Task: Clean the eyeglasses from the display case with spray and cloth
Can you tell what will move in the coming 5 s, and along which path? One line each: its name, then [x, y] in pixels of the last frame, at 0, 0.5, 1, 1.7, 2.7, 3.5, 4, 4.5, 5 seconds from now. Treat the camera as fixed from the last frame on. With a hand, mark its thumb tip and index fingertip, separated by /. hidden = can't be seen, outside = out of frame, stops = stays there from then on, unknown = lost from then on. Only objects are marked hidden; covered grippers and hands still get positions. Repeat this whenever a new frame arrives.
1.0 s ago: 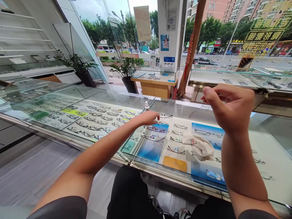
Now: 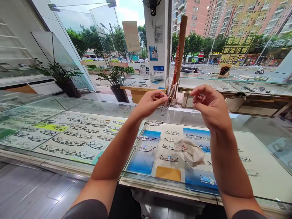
thin metal-framed eyeglasses: [168, 101] [171, 95] [172, 96] [170, 95] [170, 106] [171, 111] [170, 103] [169, 99] [168, 96]
left hand: [169, 100]/[166, 103] [171, 93]/[170, 96] [173, 94]/[172, 97] [171, 92]/[170, 95] [174, 102]/[172, 105] [177, 106]/[174, 110] [171, 101]/[169, 105] [170, 94]/[169, 97] [168, 93]/[166, 97]
right hand: [192, 106]/[192, 96] [182, 109]/[189, 100] [179, 110]/[187, 100] [186, 108]/[177, 101] [188, 109]/[174, 108] [180, 104]/[176, 113] [186, 108]/[186, 118] [180, 115]/[177, 121] [189, 110]/[180, 111]

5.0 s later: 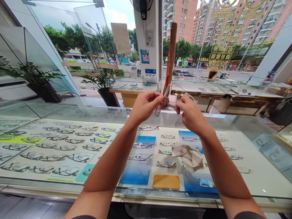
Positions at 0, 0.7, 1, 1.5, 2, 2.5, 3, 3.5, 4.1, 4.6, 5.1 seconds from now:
thin metal-framed eyeglasses: [165, 100] [164, 101] [164, 101] [166, 100] [166, 101] [166, 104] [166, 105] [167, 104] [160, 98] [170, 103] [176, 107]
left hand: [166, 97]/[164, 101] [166, 98]/[163, 102] [165, 98]/[162, 102] [167, 98]/[164, 102] [167, 98]/[164, 102] [168, 97]/[166, 101] [169, 99]/[166, 102] [171, 100]/[167, 103] [161, 91]/[158, 96] [169, 99]/[166, 102] [178, 106]/[175, 108]
right hand: [187, 113]/[178, 114] [182, 114]/[174, 116] [180, 113]/[174, 115] [178, 112]/[172, 113] [176, 111]/[171, 111] [179, 110]/[171, 110] [178, 108]/[169, 104] [172, 109]/[168, 104] [174, 111]/[173, 113] [175, 110]/[173, 111] [173, 113]/[173, 112]

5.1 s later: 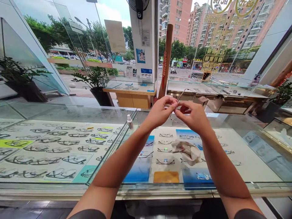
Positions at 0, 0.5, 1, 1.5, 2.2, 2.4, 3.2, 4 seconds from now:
thin metal-framed eyeglasses: [177, 105] [182, 112] [183, 116] [181, 117] [165, 126] [164, 127] [161, 132] [168, 131]
small white spray bottle: [130, 122] [130, 122] [122, 117] [131, 114] [148, 123] [153, 125] [155, 129] [158, 134]
left hand: [179, 104]/[176, 106] [183, 111]/[180, 114] [134, 120]/[125, 116] [138, 116]/[136, 114] [143, 111]/[152, 128] [152, 116]/[155, 129] [157, 122]/[157, 131] [165, 130]/[156, 138]
right hand: [174, 111]/[174, 110] [178, 118]/[176, 114] [182, 117]/[179, 116] [180, 118]/[176, 118] [167, 127]/[163, 131] [166, 128]/[162, 133] [163, 134]/[159, 138] [169, 126]/[164, 129]

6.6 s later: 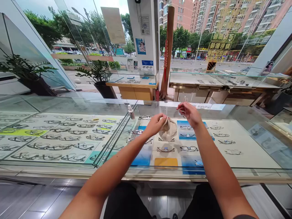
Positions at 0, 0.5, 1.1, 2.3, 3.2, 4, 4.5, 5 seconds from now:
thin metal-framed eyeglasses: [182, 108] [171, 111] [173, 115] [163, 118] stops
beige cleaning cloth: [168, 129] [164, 122] [165, 119] [157, 116] [158, 113] [166, 112] [166, 111] [164, 111]
left hand: [168, 116]/[166, 121] [163, 110]/[165, 111] [157, 107]/[158, 111] [159, 108]/[156, 113] [161, 110]/[157, 108] [163, 113]/[162, 111] [159, 108]/[161, 110] [164, 114]/[163, 113]
right hand: [183, 103]/[179, 106] [174, 107]/[170, 110] [174, 107]/[172, 110] [163, 116]/[161, 119] [162, 117]/[158, 122] stops

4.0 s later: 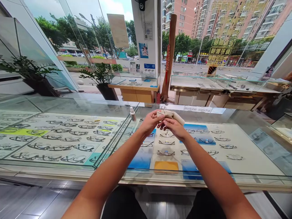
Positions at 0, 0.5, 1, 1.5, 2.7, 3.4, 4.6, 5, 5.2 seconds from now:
beige cleaning cloth: [169, 115] [169, 114] [168, 115] [170, 114] [168, 117] [166, 123] [167, 126] [166, 126] [166, 124]
left hand: [165, 116]/[163, 114] [161, 111]/[162, 113] [166, 117]/[164, 115] [162, 115]/[165, 113] [164, 114]/[163, 116] [164, 114]/[166, 119] [171, 121]/[171, 126] [171, 122]/[170, 126] [169, 119]/[168, 123]
right hand: [163, 121]/[159, 126] [162, 121]/[160, 127] [163, 121]/[160, 127] [166, 120]/[163, 126] [162, 121]/[160, 126] [173, 112]/[169, 114] [168, 114]/[163, 117] [167, 117]/[161, 118] [166, 118]/[160, 117]

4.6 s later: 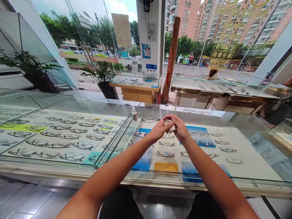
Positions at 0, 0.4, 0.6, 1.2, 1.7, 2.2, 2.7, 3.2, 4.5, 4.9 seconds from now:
thin metal-framed eyeglasses: [167, 120] [167, 119] [167, 118] [168, 117] [168, 116] [169, 118] [171, 117] [171, 117] [194, 107] [182, 112]
beige cleaning cloth: [170, 127] [169, 127] [169, 125] [169, 125] [169, 126] [172, 125] [172, 124] [172, 124] [183, 148] [186, 154]
left hand: [175, 123]/[173, 127] [174, 123]/[172, 127] [172, 120]/[171, 124] [172, 121]/[170, 125] [172, 119]/[172, 123] [173, 122]/[174, 123] [173, 123]/[174, 124] [172, 121]/[175, 121] [181, 137]/[188, 139] [170, 120]/[165, 106]
right hand: [171, 116]/[166, 118] [170, 118]/[164, 119] [170, 119]/[163, 118] [171, 118]/[165, 118] [170, 118]/[165, 119] [173, 115]/[167, 115] [173, 115]/[169, 115] [173, 115]/[170, 115] [195, 106]/[193, 107] [182, 112]/[180, 116]

